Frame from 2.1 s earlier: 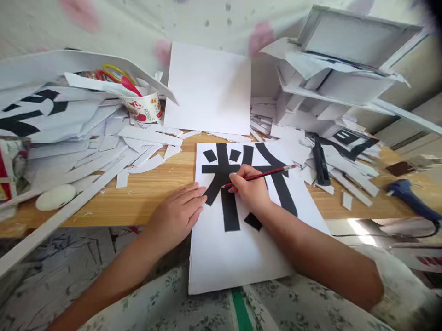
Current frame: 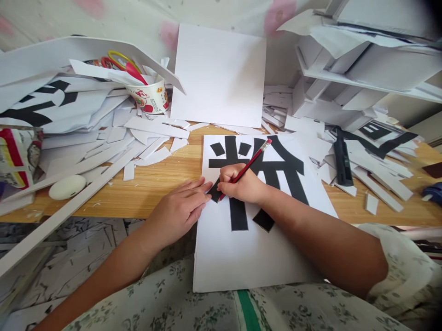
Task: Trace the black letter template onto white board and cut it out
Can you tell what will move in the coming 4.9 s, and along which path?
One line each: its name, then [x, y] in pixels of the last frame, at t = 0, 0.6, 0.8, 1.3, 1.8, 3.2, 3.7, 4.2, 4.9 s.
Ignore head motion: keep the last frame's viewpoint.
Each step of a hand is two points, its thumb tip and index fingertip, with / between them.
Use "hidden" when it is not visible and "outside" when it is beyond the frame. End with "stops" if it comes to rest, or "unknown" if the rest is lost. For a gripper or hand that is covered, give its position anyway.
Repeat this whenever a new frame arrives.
red and black pencil: [244, 170] [243, 170] [241, 172] [244, 173] [249, 169] [255, 157] [253, 151] [234, 151] [239, 149]
left hand: [202, 203]/[211, 202] [201, 204]/[211, 203] [201, 205]/[210, 202] [201, 204]/[210, 202] [199, 204]/[211, 197] [197, 202]/[210, 196] [218, 194]/[220, 178] stops
right hand: [219, 186]/[234, 186] [215, 176]/[229, 181] [211, 180]/[226, 184] [216, 177]/[230, 182] [222, 173]/[233, 179] [231, 158]/[240, 164] [231, 155]/[238, 158] [215, 155]/[223, 159] [220, 157]/[228, 160]

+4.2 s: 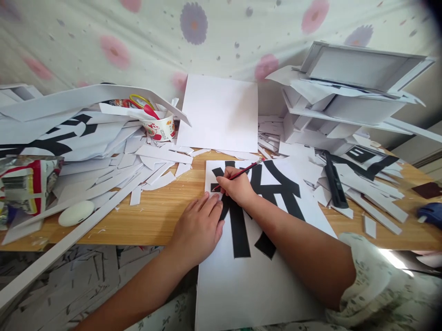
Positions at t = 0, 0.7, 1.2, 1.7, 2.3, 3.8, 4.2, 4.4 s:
red and black pencil: [235, 176] [240, 174] [245, 172] [247, 170] [237, 175] [236, 173] [238, 169] [238, 170]
left hand: [220, 219]/[222, 204] [221, 218]/[222, 203] [219, 217]/[221, 205] [220, 217]/[222, 204] [221, 217]/[223, 203] [219, 217]/[222, 204] [222, 214]/[221, 202] [221, 209]/[219, 197]
right hand: [218, 179]/[226, 183] [222, 181]/[230, 184] [229, 181]/[236, 182] [232, 178]/[239, 179] [216, 179]/[226, 182] [215, 175]/[224, 179] stops

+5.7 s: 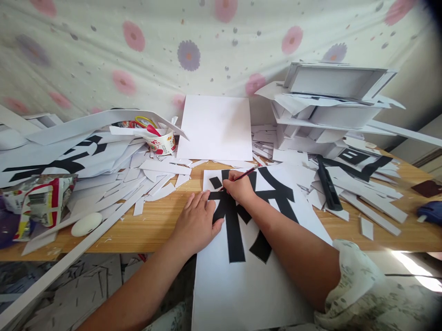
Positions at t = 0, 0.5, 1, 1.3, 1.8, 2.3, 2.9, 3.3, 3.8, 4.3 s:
red and black pencil: [238, 177] [244, 175] [246, 176] [246, 175] [244, 178] [243, 170] [240, 173] [241, 172] [244, 169] [236, 173]
left hand: [219, 217]/[213, 207] [219, 217]/[213, 208] [223, 212]/[218, 200] [225, 212]/[225, 196] stops
right hand: [227, 184]/[232, 185] [232, 182]/[236, 183] [232, 179]/[238, 181] [232, 180]/[236, 182] [232, 183]/[237, 184] [227, 175]/[232, 175] [225, 178]/[230, 180] [229, 178]/[233, 179] [228, 172]/[235, 175] [221, 179]/[227, 180]

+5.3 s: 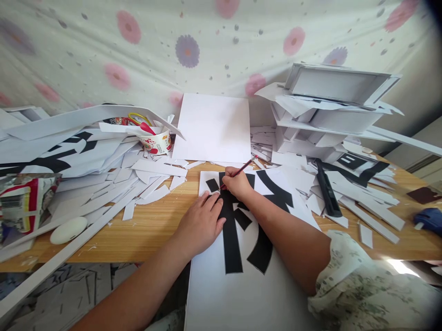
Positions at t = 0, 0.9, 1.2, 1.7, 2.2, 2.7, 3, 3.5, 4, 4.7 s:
red and black pencil: [239, 172] [231, 169] stops
right hand: [226, 180]/[230, 180] [214, 177]/[222, 177] [214, 180]/[222, 180] [213, 177]/[221, 179] [211, 174]/[219, 177] [209, 174]/[218, 177] [208, 175]/[217, 177] [209, 176]/[217, 178] [214, 179]/[220, 179] [208, 174]/[217, 177]

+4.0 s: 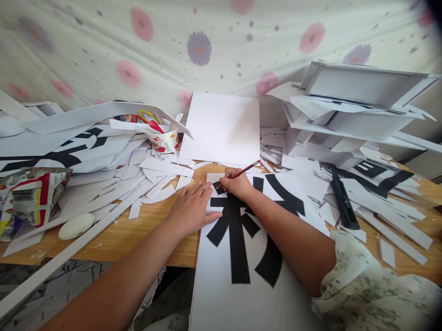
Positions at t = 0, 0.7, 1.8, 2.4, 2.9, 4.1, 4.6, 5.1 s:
red and black pencil: [240, 174] [238, 174] [243, 170] [243, 170] [245, 170] [272, 169] [280, 262] outside
left hand: [218, 212]/[213, 190] [218, 212]/[214, 190] [218, 210]/[214, 191] [215, 189]/[219, 183] [213, 191]/[221, 181] [214, 192]/[221, 183] [221, 194]/[225, 184] [230, 204]/[227, 189]
right hand: [221, 181]/[227, 182] [216, 176]/[225, 179] [228, 174]/[232, 176] [228, 172]/[233, 175] [230, 176]/[233, 177] [248, 171]/[249, 173] [276, 249]/[270, 235] [361, 319]/[345, 287]

